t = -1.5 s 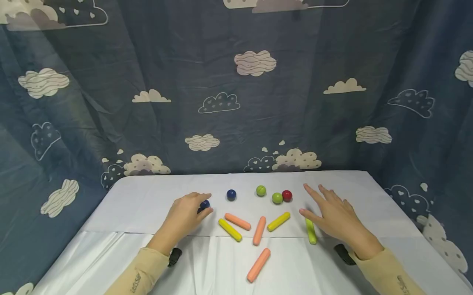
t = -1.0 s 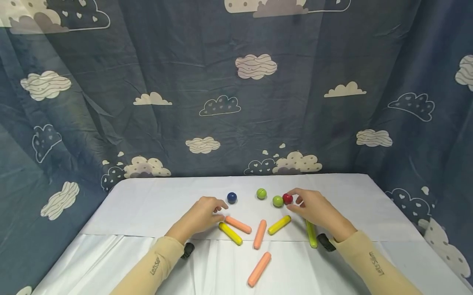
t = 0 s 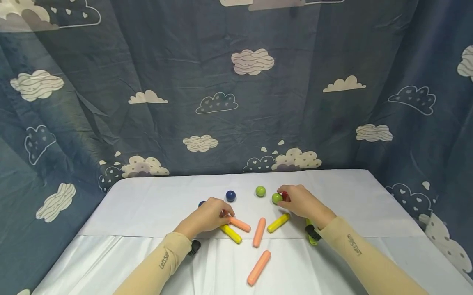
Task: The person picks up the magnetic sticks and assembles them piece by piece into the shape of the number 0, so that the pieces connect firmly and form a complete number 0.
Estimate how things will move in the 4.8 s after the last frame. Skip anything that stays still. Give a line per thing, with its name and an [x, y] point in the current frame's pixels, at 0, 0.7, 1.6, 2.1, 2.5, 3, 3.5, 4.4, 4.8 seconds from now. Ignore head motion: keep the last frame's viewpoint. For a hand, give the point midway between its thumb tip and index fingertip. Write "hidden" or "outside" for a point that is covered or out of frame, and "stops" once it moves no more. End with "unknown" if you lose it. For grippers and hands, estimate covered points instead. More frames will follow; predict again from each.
pink magnetic stick: [238, 223] [239, 219] [241, 212] [245, 207] [248, 205] [253, 204] [254, 203] [251, 201] [251, 201]
green magnetic ball: [277, 198] [276, 199] [275, 201] [272, 204] stops
left hand: [239, 218] [238, 216] [240, 210] [244, 206] [248, 204] [250, 203] [252, 202] [237, 191] [238, 193]
right hand: [284, 199] [281, 199] [280, 203] [277, 204] stops

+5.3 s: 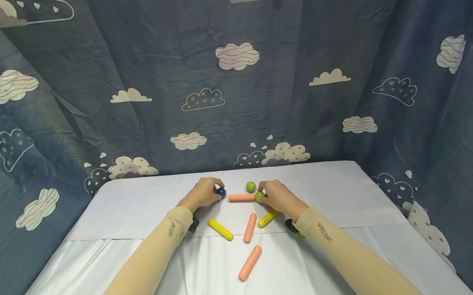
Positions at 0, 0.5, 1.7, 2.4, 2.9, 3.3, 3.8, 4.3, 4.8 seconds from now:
left hand: [230, 193] [228, 195] [230, 198] [228, 195] [223, 205] [227, 220] [230, 226] [229, 229] [222, 234]
right hand: [265, 197] [264, 197] [263, 196] [260, 192] [248, 188] [234, 191] [230, 195] stops

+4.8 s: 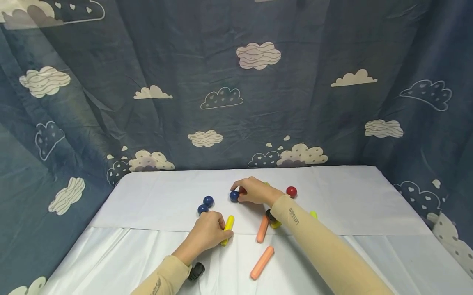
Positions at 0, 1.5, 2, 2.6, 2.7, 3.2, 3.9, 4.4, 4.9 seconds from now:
yellow magnetic stick: [228, 230] [235, 215] stops
left hand: [235, 232] [242, 216] [242, 216] [242, 215] [242, 215] [242, 215] [221, 211] [210, 205] [211, 206]

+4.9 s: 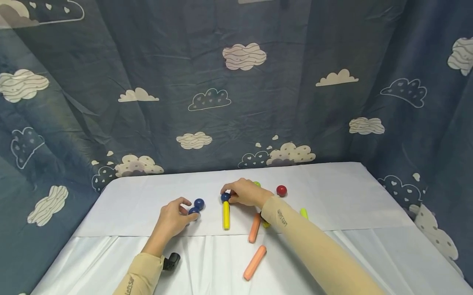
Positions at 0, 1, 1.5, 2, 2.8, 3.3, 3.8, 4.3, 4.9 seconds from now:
blue magnetic ball: [194, 213] [194, 213] [193, 214] [200, 220] [214, 234] [221, 235] [223, 234] stops
left hand: [202, 208] [203, 211] [203, 213] [210, 219] [224, 234] [229, 236] [231, 235] [232, 234] [236, 234]

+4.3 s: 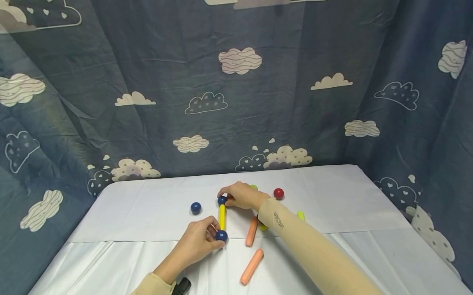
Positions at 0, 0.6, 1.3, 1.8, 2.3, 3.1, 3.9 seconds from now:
pink magnetic stick: [252, 266] [252, 266] [252, 266] [252, 266] [251, 270] [248, 273] [235, 279]
right hand: [229, 200] [229, 201] [241, 209] [258, 247] [260, 265] [254, 278] [241, 278]

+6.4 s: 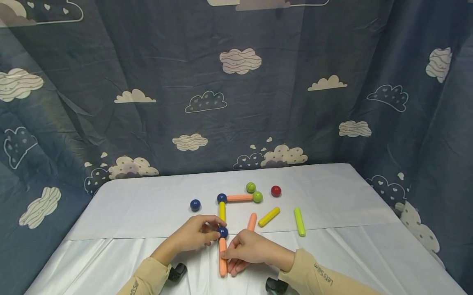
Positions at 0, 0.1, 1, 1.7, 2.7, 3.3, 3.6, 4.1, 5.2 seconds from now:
red magnetic ball: [276, 191] [276, 191] [276, 191] [276, 191] [276, 191] [274, 192] [272, 199] [262, 231] [236, 289]
right hand: [230, 257] [230, 257] [245, 234] [277, 191] [280, 189] [279, 192] [276, 199] [267, 231] [241, 290]

